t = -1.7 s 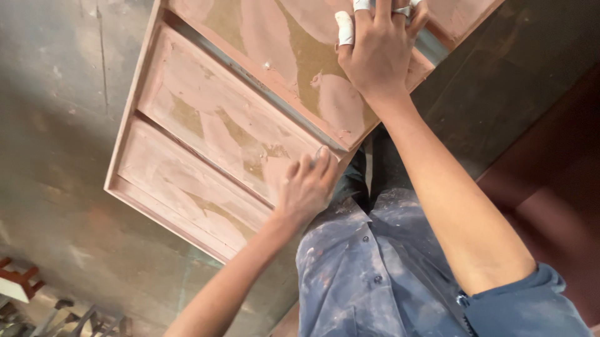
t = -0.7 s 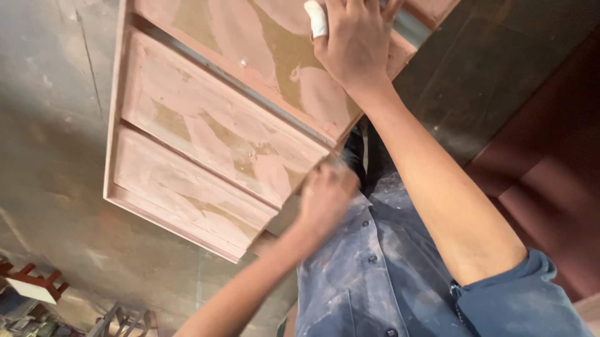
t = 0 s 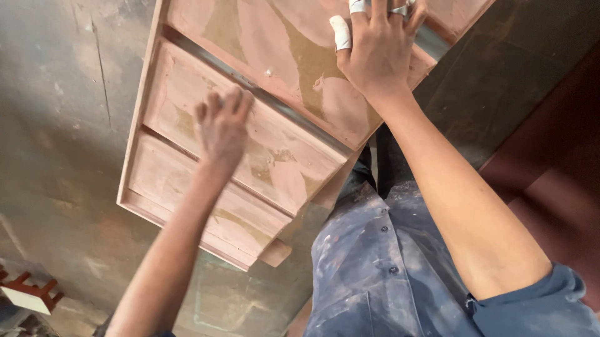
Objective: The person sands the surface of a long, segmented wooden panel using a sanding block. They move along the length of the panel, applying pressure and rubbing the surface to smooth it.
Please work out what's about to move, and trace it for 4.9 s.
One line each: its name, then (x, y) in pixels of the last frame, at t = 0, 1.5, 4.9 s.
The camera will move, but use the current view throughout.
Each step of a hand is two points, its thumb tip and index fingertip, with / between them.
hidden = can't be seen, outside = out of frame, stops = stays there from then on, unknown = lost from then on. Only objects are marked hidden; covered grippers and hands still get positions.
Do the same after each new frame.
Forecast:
left hand: (237, 116)/(249, 95) (185, 92)/(200, 71) (262, 119)/(258, 90)
right hand: (341, 24)/(355, 1) (353, 37)/(367, 4) unknown

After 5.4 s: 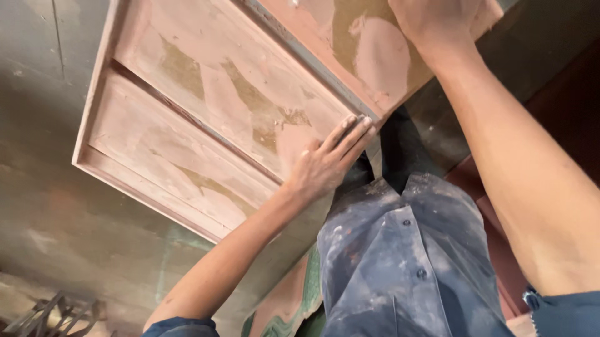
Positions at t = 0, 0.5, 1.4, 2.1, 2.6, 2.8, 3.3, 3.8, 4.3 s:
small gray sanding block: (361, 121) (345, 118) (310, 113) (294, 67) (272, 31) (339, 124) (286, 86) (261, 26) (262, 49)
left hand: (341, 144)/(363, 120) (349, 172)/(371, 146) (313, 128)/(292, 115) (318, 75)/(281, 59) (314, 55)/(271, 42) (353, 140)/(329, 127) (314, 98)/(278, 97) (294, 46)/(252, 31) (289, 60)/(245, 47)

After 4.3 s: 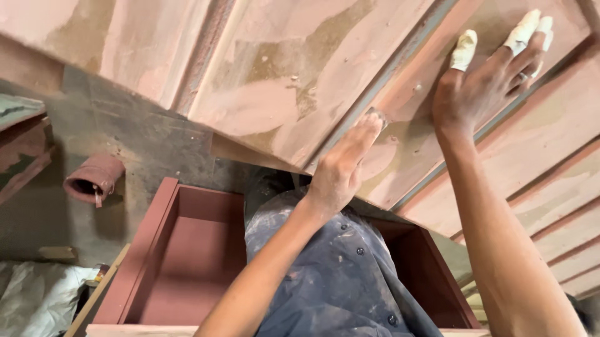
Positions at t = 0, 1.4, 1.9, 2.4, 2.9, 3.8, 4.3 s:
small gray sanding block: (376, 119) (459, 27) outside outside outside (424, 65) (380, 112)
left hand: (366, 142)/(384, 109) (435, 69)/(458, 14) (465, 40)/outside (453, 48)/outside (454, 35)/outside (397, 104)/(423, 59) (370, 144)/(379, 110)
right hand: (472, 42)/(530, 25) (468, 48)/(530, 25) (475, 43)/(529, 23) (480, 41)/(530, 17) (489, 43)/(526, 17) (482, 47)/(516, 21) (467, 67)/(517, 29)

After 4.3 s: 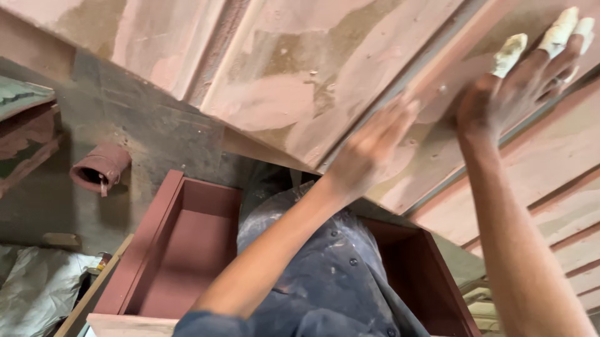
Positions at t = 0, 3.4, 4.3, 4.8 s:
small gray sanding block: (411, 103) (375, 131) (384, 122) (422, 94)
left hand: (394, 137)/(412, 101) (367, 165)/(380, 136) (382, 155)/(392, 131) (383, 74)/(395, 33)
right hand: (509, 63)/(568, 26) (479, 49)/(522, 41) (535, 18)/outside (558, 51)/outside

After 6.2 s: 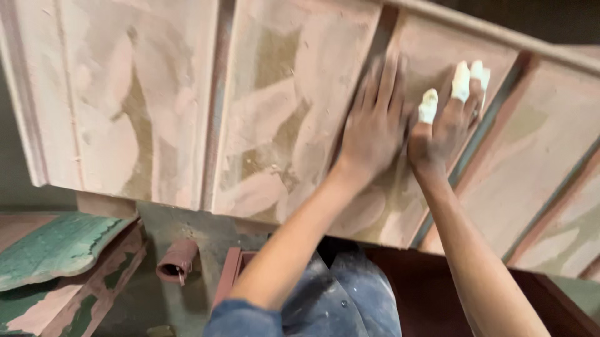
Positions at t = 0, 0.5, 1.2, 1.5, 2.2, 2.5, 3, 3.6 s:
small gray sanding block: (396, 62) (403, 42) (398, 65) (396, 74) (404, 32) (388, 89) (380, 126) (368, 143)
left hand: (406, 114)/(396, 76) (406, 98)/(399, 56) (390, 102)/(398, 59) (398, 97)/(401, 58) (407, 75)/(404, 31) (380, 118)/(394, 71) (376, 149)/(385, 108) (367, 175)/(368, 138)
right hand: (434, 97)/(463, 66) (426, 100)/(453, 70) (423, 99)/(453, 70) (419, 99)/(452, 69) (420, 96)/(454, 67) (426, 94)/(459, 67) (427, 99)/(457, 71) (422, 96)/(448, 71)

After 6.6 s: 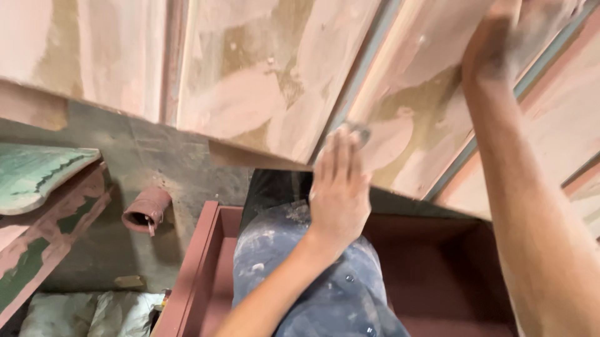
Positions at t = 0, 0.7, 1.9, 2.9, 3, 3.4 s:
small gray sanding block: (354, 135) hidden (419, 31) hidden hidden hidden
left hand: (368, 167)/(357, 128) outside (435, 82)/(420, 19) outside outside outside

